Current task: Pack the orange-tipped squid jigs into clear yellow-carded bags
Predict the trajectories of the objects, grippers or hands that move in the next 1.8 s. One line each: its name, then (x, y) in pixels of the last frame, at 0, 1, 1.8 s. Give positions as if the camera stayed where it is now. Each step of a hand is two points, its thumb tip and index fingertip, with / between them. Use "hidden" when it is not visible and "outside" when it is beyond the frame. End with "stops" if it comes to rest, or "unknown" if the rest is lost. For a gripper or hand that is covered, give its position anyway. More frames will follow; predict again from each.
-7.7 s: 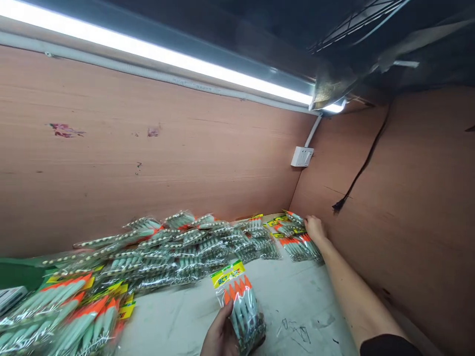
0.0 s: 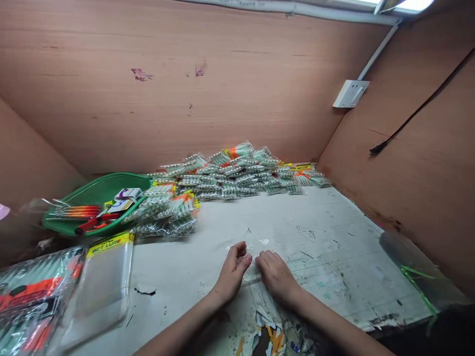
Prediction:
left hand: (252, 256)/(249, 247) (203, 252)/(203, 249) (172, 270)/(173, 269)
right hand: (261, 267)/(253, 266) (214, 244)/(212, 245) (175, 274)/(177, 278)

